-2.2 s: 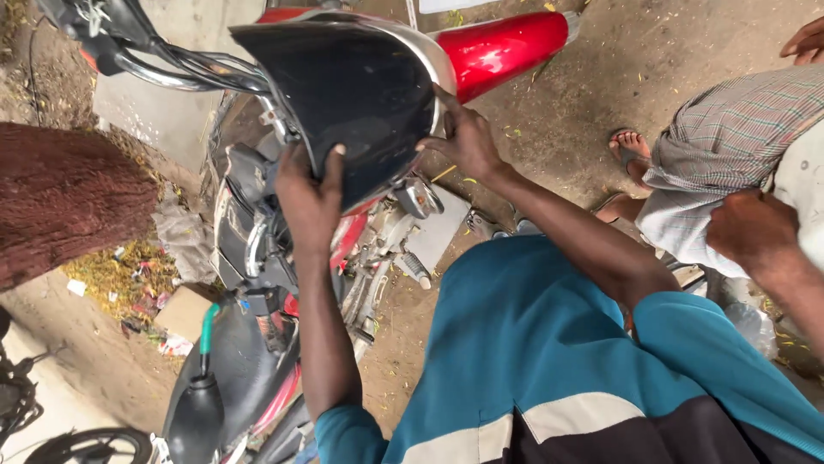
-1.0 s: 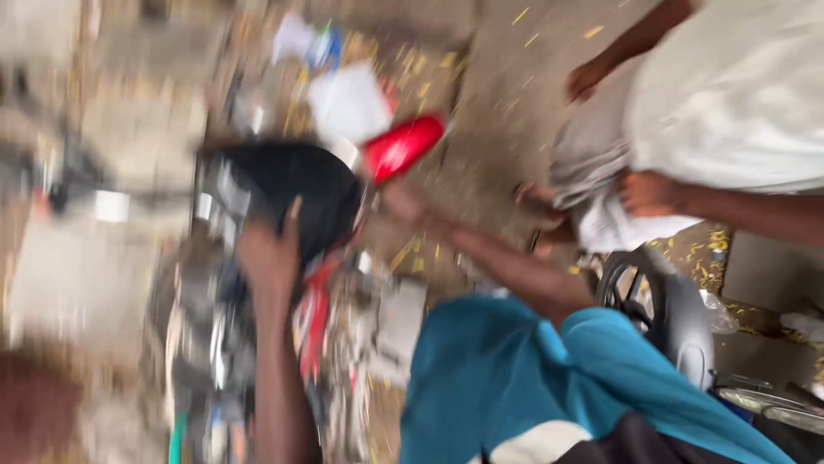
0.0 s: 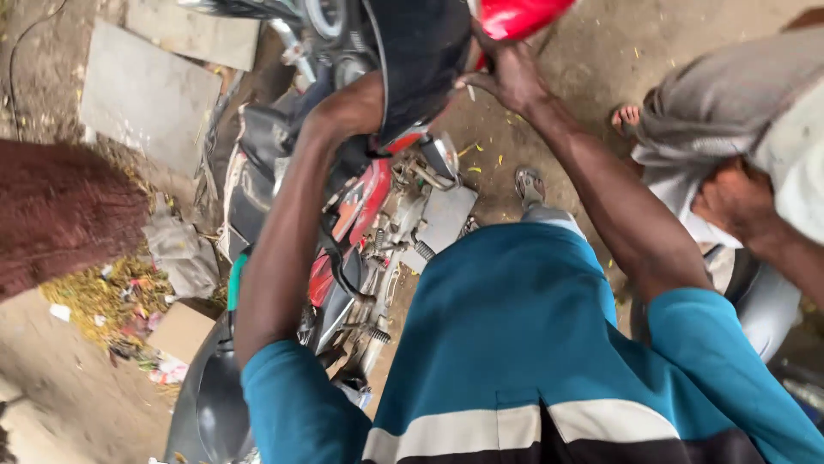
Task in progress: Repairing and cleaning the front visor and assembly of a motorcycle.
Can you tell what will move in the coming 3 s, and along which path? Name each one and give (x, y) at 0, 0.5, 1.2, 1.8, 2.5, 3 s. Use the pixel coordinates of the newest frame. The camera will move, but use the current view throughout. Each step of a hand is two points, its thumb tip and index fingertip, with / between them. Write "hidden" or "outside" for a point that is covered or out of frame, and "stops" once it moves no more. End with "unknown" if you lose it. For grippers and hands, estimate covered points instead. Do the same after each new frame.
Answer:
black motorcycle visor: (422, 58) (415, 52) (423, 61) (447, 10) (450, 7) (460, 12)
left hand: (392, 97)/(416, 70) (401, 117)/(410, 94) (395, 108)/(417, 82) (376, 107)/(388, 108) (347, 161)/(351, 153) (491, 130)/(485, 116)
right hand: (459, 85)/(478, 9) (460, 85)/(483, 8) (461, 88)/(486, 13) (480, 80)/(497, 31) (479, 93)/(498, 43) (486, 94)/(505, 29)

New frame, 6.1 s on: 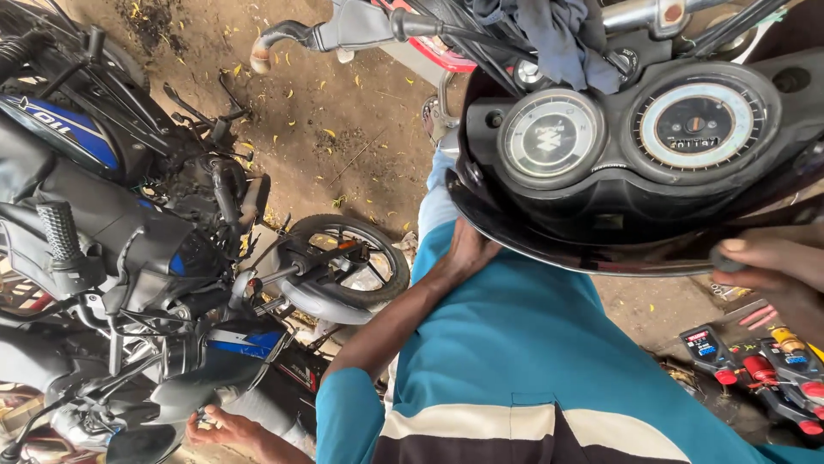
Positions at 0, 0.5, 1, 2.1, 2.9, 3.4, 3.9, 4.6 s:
black motorcycle visor: (605, 260) (611, 267) (659, 276) (710, 249) (665, 261) (662, 293) (668, 425) (638, 398)
small screws and rubber washers: hidden (717, 282) (801, 287) hidden hidden hidden hidden hidden
left hand: (506, 233)/(504, 216) (508, 233)/(504, 213) (521, 254)/(517, 226) (540, 254)/(543, 237) (567, 253)/(589, 245) (581, 321)/(597, 303) (548, 434)/(584, 440) (523, 431)/(551, 436)

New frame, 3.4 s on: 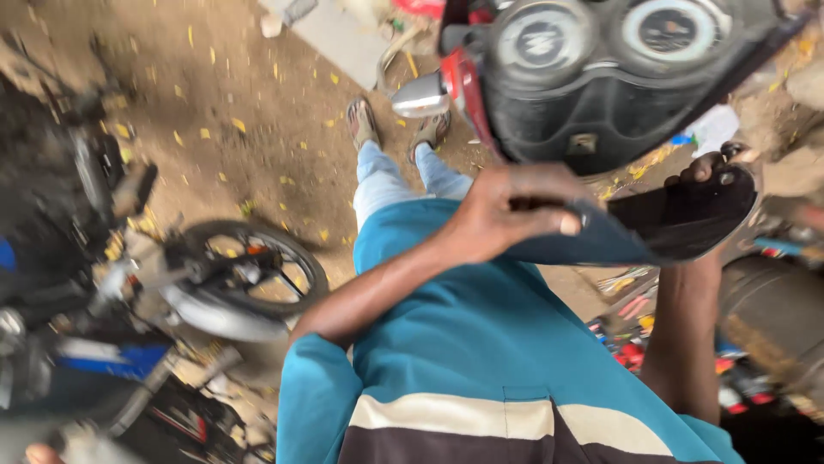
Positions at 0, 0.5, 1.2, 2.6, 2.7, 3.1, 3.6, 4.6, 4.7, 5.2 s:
black motorcycle visor: (631, 229) (666, 327) (628, 318) (568, 356) (562, 348) (519, 332) (526, 277) (617, 234) (607, 252) (528, 228)
left hand: (576, 230)/(590, 209) (549, 356)/(591, 348) (521, 360)/(553, 355) (494, 370)/(530, 361) (489, 377)/(529, 370) (497, 375)/(529, 377) (501, 304)/(521, 290) (606, 234)/(612, 237) (592, 246)/(605, 243) (551, 292)/(564, 285)

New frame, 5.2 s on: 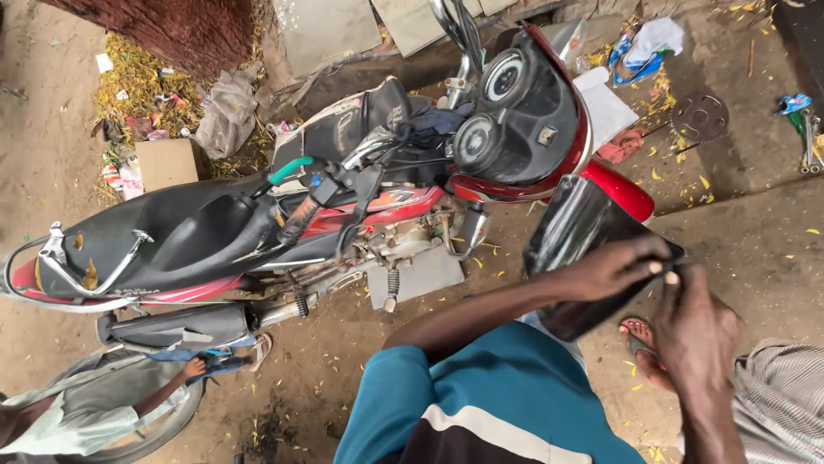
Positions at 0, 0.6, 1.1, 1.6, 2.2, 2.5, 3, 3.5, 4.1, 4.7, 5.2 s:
black motorcycle visor: (592, 251) (582, 294) (624, 259) (625, 285) (643, 279) (632, 299) (627, 270) (650, 286) (662, 295) (674, 314) (613, 314)
small screws and rubber washers: hidden hidden hidden hidden hidden hidden (760, 334) (732, 345) hidden hidden hidden
left hand: (662, 273)/(670, 261) (666, 306)/(673, 292) (664, 290)/(668, 287) (676, 278)/(679, 289) (689, 290)/(688, 301) (695, 289)/(702, 295) (680, 294)/(682, 307) (709, 286)/(711, 296) (730, 309)/(729, 327) (740, 357)/(741, 340) (658, 348)/(644, 361)
right hand: (671, 277)/(680, 278) (676, 310)/(677, 315) (683, 303)/(691, 294) (686, 303)/(699, 296) (703, 308)/(709, 309) (703, 308)/(711, 318) (805, 329)/(790, 327) (763, 355)/(749, 334) (792, 384)/(802, 380) (755, 363)/(764, 373) (693, 373)/(687, 356)

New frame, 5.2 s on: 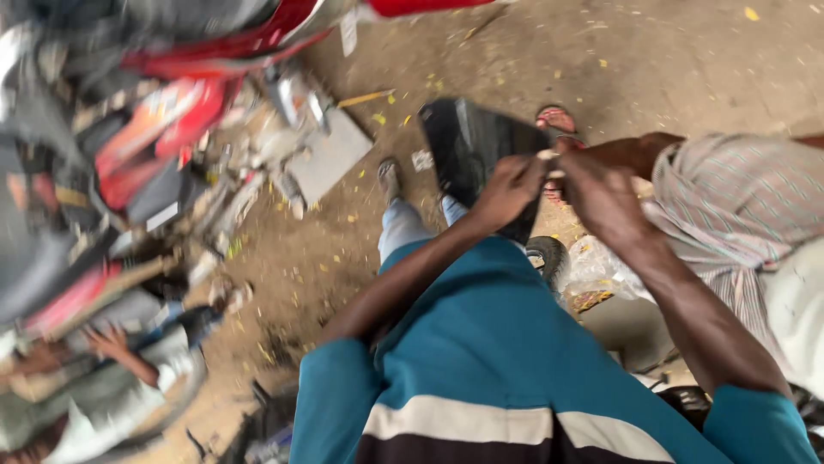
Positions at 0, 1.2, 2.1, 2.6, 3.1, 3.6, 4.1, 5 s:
black motorcycle visor: (483, 155) (543, 143) (656, 103) (687, 95) (689, 93) (670, 93) (596, 102) (565, 99)
left hand: (543, 162)/(539, 181) (587, 177)/(595, 176) (727, 118)/(727, 116) (758, 132)/(760, 118) (786, 134)/(788, 121) (709, 112)/(712, 115) (602, 96)/(614, 100) (587, 96)/(598, 91)
right hand: (569, 176)/(557, 163) (621, 182)/(630, 160) (739, 127)/(740, 132) (778, 130)/(777, 133) (802, 136)/(791, 137) (759, 119)/(754, 120) outside (776, 127)/(758, 124)

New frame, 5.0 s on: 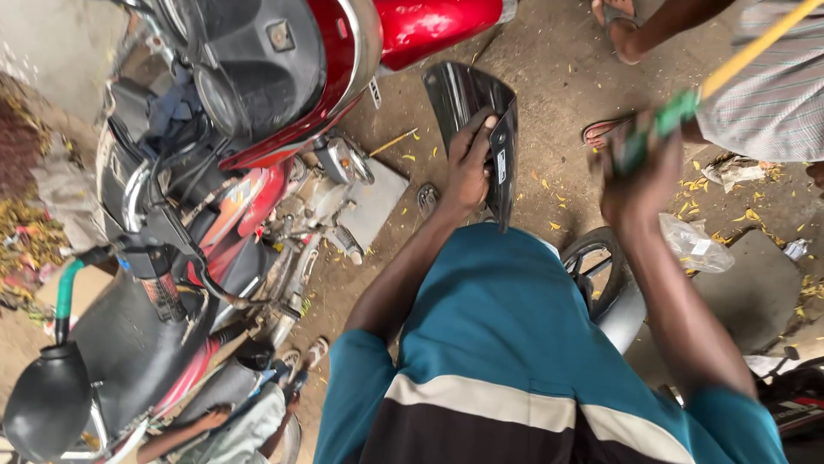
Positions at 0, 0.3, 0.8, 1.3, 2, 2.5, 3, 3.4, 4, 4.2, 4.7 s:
black motorcycle visor: (474, 129) (477, 113) (488, 120) (491, 119) (493, 122) (494, 122) (491, 123) (491, 139) (491, 128) (492, 126) (470, 139)
yellow screwdriver with green handle: (715, 84) (605, 240) (615, 221) (622, 225) (625, 232) (632, 229) (629, 222) (629, 219) (626, 212) (635, 204) (599, 199)
left hand: (490, 124)/(502, 116) (499, 123)/(512, 122) (507, 134)/(515, 128) (511, 135)/(520, 136) (513, 138)/(518, 141) (515, 142)/(518, 147) (513, 147)/(518, 139) (517, 154)/(523, 150) (523, 142)/(535, 144) (523, 140)/(527, 132) (493, 144)/(501, 133)
right hand: (661, 123)/(649, 121) (633, 273)/(653, 252) (652, 259)/(664, 235) (658, 264)/(670, 242) (662, 271)/(673, 245) (663, 269)/(675, 241) (652, 257)/(670, 223) (674, 247)/(665, 214) (667, 251)/(658, 222) (664, 239)/(680, 199) (644, 241)/(649, 219)

